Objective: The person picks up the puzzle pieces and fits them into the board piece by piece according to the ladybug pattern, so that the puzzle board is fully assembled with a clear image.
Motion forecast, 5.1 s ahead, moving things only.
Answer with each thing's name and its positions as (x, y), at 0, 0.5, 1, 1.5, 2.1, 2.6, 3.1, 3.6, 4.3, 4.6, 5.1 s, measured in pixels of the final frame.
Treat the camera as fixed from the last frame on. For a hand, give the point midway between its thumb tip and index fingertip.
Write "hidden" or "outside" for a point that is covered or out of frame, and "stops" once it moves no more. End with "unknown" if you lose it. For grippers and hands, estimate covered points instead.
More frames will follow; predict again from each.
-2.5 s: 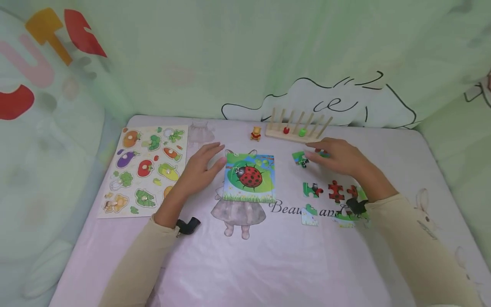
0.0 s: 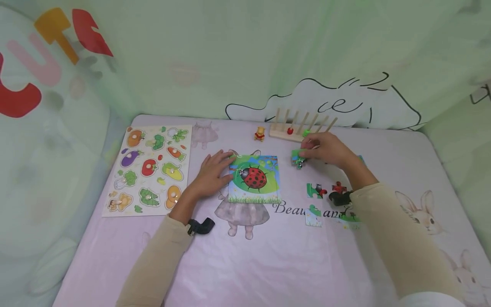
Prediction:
green corner puzzle piece: (298, 158) (278, 158) (257, 161) (245, 164) (241, 164) stops
right hand: (311, 152) (292, 153) (274, 156) (263, 160) (259, 160) stops

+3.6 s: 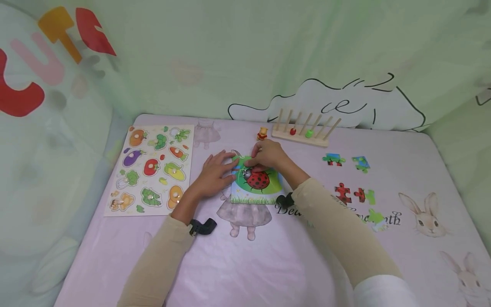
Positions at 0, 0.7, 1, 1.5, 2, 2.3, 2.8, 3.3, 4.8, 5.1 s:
right hand: (261, 162) (259, 163) (259, 163) (259, 163) (270, 159) (288, 158) (320, 157) (340, 156) (350, 158) (350, 158)

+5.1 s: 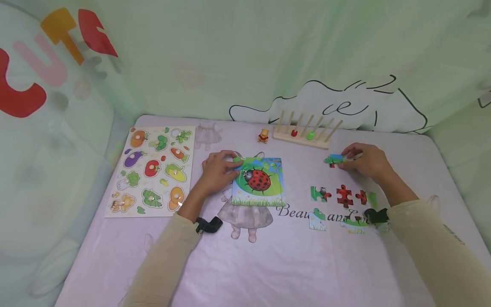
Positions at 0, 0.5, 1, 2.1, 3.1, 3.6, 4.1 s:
blue-green puzzle piece with red tab: (335, 160) (334, 160) (322, 160) (280, 164) (258, 165) (257, 163) (262, 164)
right hand: (352, 160) (352, 158) (338, 155) (297, 161) (274, 162) (277, 160) (280, 162)

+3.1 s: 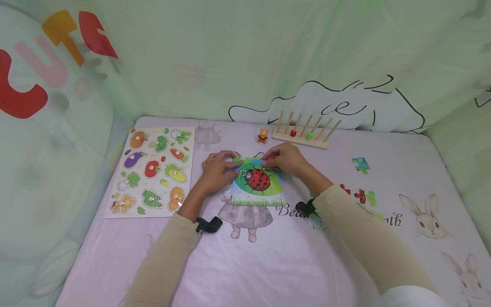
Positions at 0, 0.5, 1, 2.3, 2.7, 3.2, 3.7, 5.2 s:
left hand: (252, 166) (251, 165) (258, 161) (265, 165) stops
right hand: (273, 162) (276, 160) (279, 162) (279, 162) (279, 162) (282, 162) (308, 161) (374, 165)

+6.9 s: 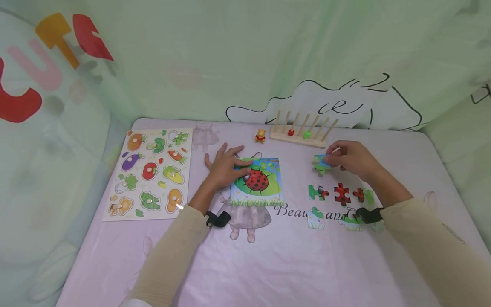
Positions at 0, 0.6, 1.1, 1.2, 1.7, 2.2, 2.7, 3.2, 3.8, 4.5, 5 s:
blue corner puzzle piece: (321, 163) (282, 167) (269, 166) (268, 166) (267, 166) (269, 166) stops
right hand: (335, 157) (299, 162) (286, 163) (285, 163) (284, 163) (284, 166) (283, 164) (283, 165) (284, 165) (296, 167) (320, 183)

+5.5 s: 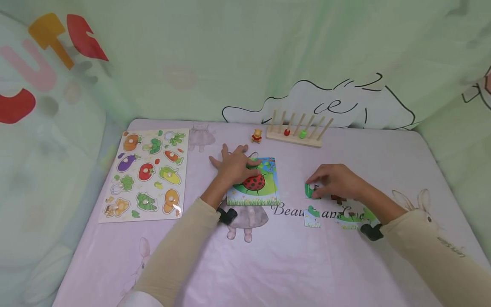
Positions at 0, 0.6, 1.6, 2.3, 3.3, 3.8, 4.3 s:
green puzzle piece with ladybug face: (313, 190) (313, 190) (293, 186) (270, 179) (240, 179) stops
left hand: (271, 167) (271, 167) (270, 166) (254, 171) unknown
right hand: (320, 190) (319, 192) (301, 184) (279, 176) (259, 176) (255, 175) (253, 175)

